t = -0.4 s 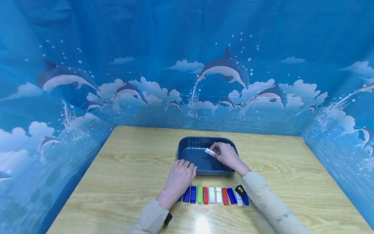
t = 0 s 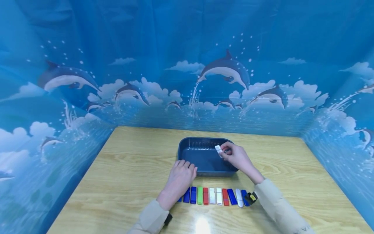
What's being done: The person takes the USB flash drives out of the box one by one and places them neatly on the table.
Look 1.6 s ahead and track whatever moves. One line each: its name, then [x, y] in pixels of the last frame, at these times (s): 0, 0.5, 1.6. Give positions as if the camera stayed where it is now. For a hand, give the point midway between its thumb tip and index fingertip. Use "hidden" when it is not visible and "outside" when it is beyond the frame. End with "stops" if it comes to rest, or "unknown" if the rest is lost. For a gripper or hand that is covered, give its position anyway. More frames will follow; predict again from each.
white USB flash drive: [219, 151] [237, 158] [253, 193]
right hand: [220, 152] [237, 158] [251, 190]

